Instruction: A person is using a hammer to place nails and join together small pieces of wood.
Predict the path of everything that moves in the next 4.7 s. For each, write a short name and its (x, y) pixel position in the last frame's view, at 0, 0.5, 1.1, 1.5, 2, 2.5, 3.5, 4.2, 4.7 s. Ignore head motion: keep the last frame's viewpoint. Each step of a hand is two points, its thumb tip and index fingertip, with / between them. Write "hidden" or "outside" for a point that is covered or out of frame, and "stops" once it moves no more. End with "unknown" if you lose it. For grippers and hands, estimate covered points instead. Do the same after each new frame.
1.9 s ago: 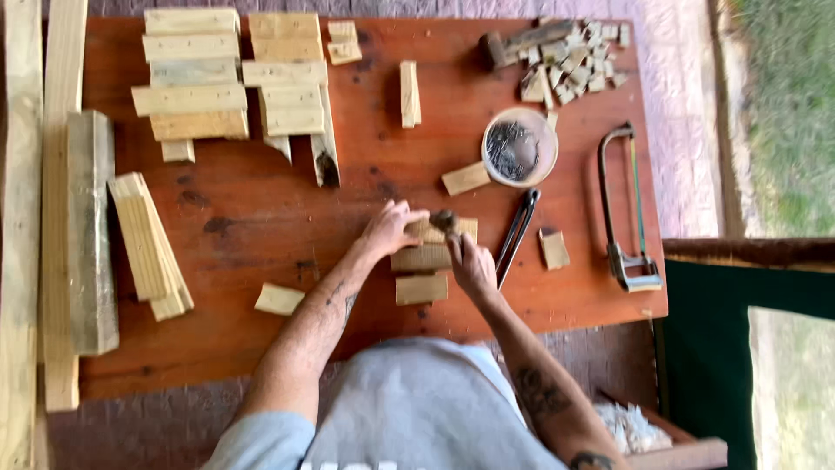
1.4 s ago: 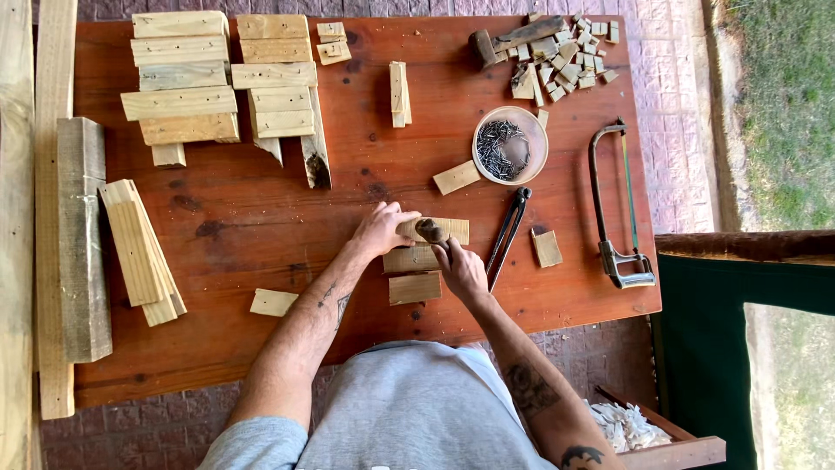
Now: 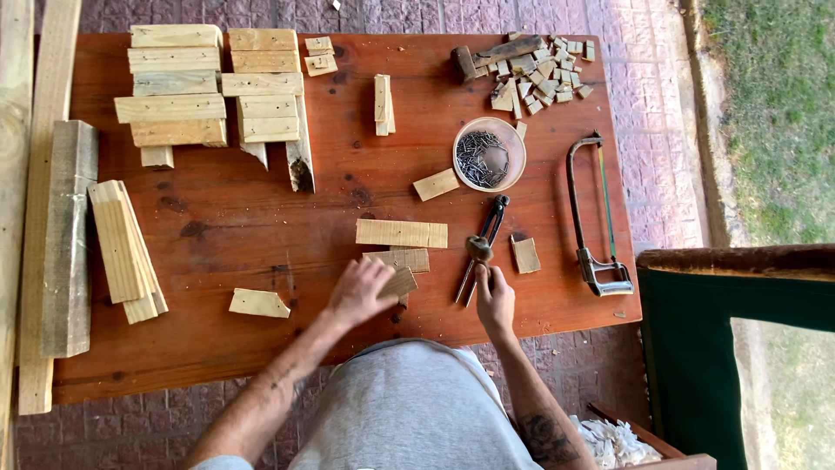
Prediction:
ball-peen hammer: (480, 256) (493, 287) (503, 284) (498, 292) (511, 294) (524, 294) (518, 288) (507, 294) (574, 264)
short pale wood piece: (398, 283) (308, 277) (301, 283) stops
left hand: (405, 297)/(393, 277) (308, 306)/(299, 280) (371, 277)/(370, 269) (364, 285)/(362, 284) (374, 266)/(372, 258) (373, 257)/(364, 252) (394, 272)/(391, 271) (385, 274)/(388, 265) (417, 310)/(414, 283)
right hand: (480, 266)/(484, 283) (484, 286)/(484, 305) (480, 282)/(481, 302) (480, 283)/(481, 300) (484, 288)/(482, 307) (490, 288)/(484, 307) (484, 284)/(480, 305) (475, 299)/(491, 291) (532, 273)/(542, 274)

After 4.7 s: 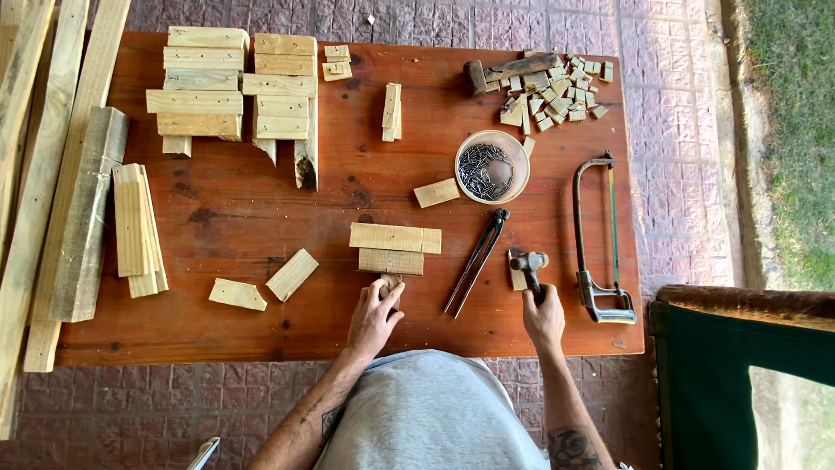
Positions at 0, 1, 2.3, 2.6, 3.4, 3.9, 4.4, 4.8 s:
left hand: (402, 314)/(401, 286) (364, 329)/(359, 304) (369, 331)/(358, 300) (365, 325)/(357, 301) (396, 286)/(399, 275) (391, 261)/(391, 258) stops
right hand: (524, 289)/(535, 291) (522, 179)/(523, 177) (476, 176)/(480, 172) (463, 178)/(463, 173) (399, 284)/(398, 276) (392, 307)/(393, 294) (386, 306)/(387, 282) (385, 309)/(385, 278)

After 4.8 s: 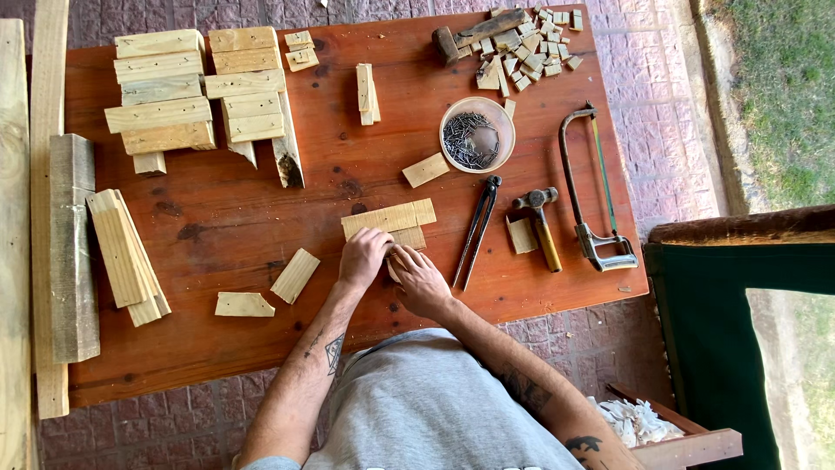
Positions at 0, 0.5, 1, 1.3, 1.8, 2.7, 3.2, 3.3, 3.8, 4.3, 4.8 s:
left hand: (391, 243)/(392, 241) (390, 246)/(391, 242) (392, 249)/(391, 244) (379, 243)/(378, 238) (360, 243)/(348, 247) (377, 246)/(361, 248) (376, 246)/(363, 250) (376, 245)/(364, 249) (380, 244)/(371, 251) stops
right hand: (394, 290)/(389, 260) (392, 288)/(391, 260) (396, 289)/(392, 262) (397, 287)/(392, 262) (420, 241)/(429, 226) (418, 239)/(420, 231) (388, 244)/(390, 240) (390, 244)/(391, 240) (393, 245)/(392, 239) (413, 234)/(420, 230) (415, 234)/(420, 232)

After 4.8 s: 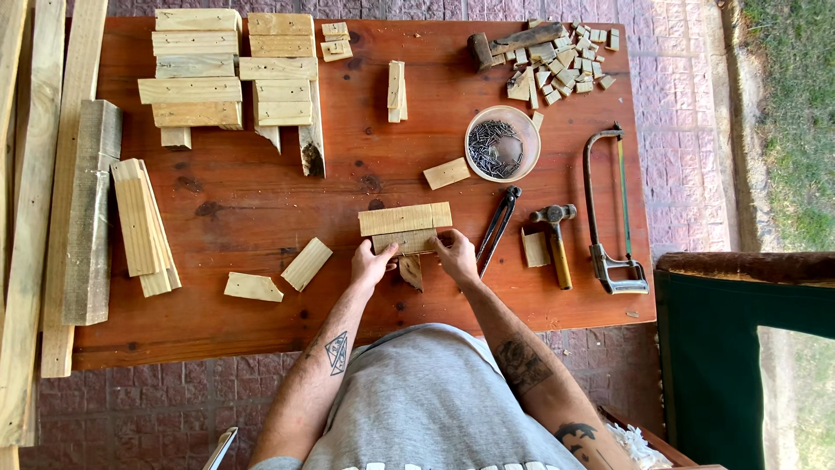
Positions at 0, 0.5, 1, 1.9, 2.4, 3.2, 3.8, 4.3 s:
left hand: (395, 243)/(383, 252) (395, 245)/(383, 249) (396, 243)/(384, 249) (425, 272)/(416, 241) (422, 276)/(413, 242) (416, 276)/(410, 242) (415, 275)/(411, 242) (407, 267)/(406, 257)
right hand: (432, 237)/(437, 236) (431, 237)/(436, 238) (432, 237)/(437, 236) (429, 253)/(428, 246) (424, 258)/(421, 246) (419, 264)/(402, 245) stops

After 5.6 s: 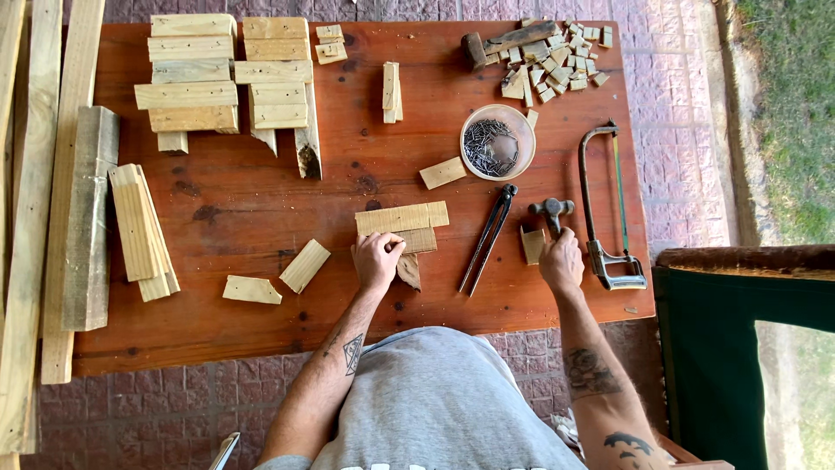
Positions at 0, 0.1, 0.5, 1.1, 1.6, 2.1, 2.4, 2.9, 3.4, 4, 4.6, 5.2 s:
ball-peen hammer: (553, 218) (556, 215) (433, 236) (416, 239) (426, 236) (415, 238) (395, 249) (403, 240) (407, 242) (422, 238) (422, 239) (411, 240)
left hand: (403, 246)/(401, 246) (403, 246)/(400, 244) (403, 245)/(400, 243) (403, 246)/(398, 243) (368, 242)/(353, 245) (385, 241)/(376, 247) (384, 242)/(376, 247) (383, 239)/(374, 244) (383, 240)/(371, 242) (398, 242)/(395, 239) stops
right hand: (552, 242)/(560, 232) (552, 228)/(560, 233) (435, 258)/(447, 268) (418, 253)/(435, 268) (429, 253)/(443, 271) (422, 255)/(439, 271) (407, 266)/(427, 272) (414, 259)/(433, 267) (418, 259)/(437, 268) (428, 256)/(445, 271) (427, 257)/(445, 273) (419, 259)/(434, 275)

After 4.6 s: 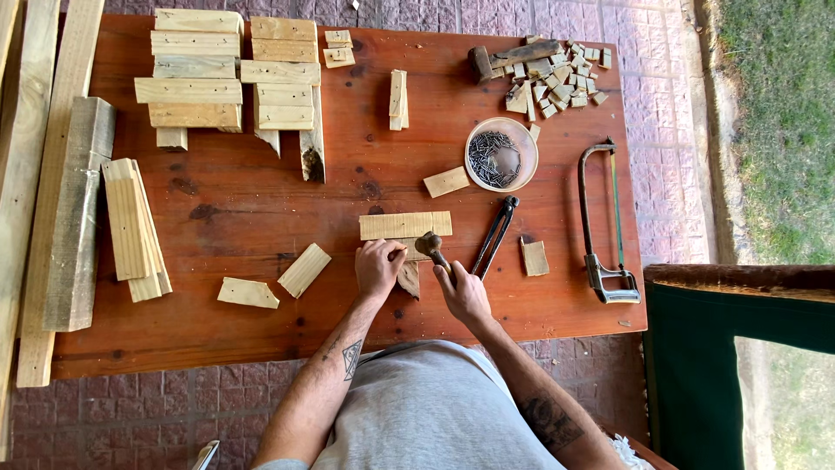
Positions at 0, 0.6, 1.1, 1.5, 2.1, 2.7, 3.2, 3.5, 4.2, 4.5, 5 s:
ball-peen hammer: (433, 251) (424, 251) (424, 251) (419, 252) (429, 244) (437, 244) (429, 248) (419, 250) (525, 263) (556, 268) (565, 255)
left hand: (406, 253)/(404, 252) (403, 254)/(402, 251) (405, 252)/(402, 251) (403, 255)/(400, 253) (405, 252)/(401, 251) (390, 249)/(360, 255) (395, 249)/(380, 256) (394, 250)/(382, 258) (407, 245)/(401, 246) (357, 249)/(353, 254) (370, 251)/(369, 261)
right hand: (434, 268)/(451, 284) (426, 270)/(440, 286) (426, 272)/(441, 282) (420, 271)/(436, 279) (431, 264)/(442, 280) (440, 265)/(448, 283) (432, 266)/(444, 283) (424, 268)/(442, 278) (518, 281)/(526, 295) (547, 284)/(555, 292) (554, 274)/(570, 276)

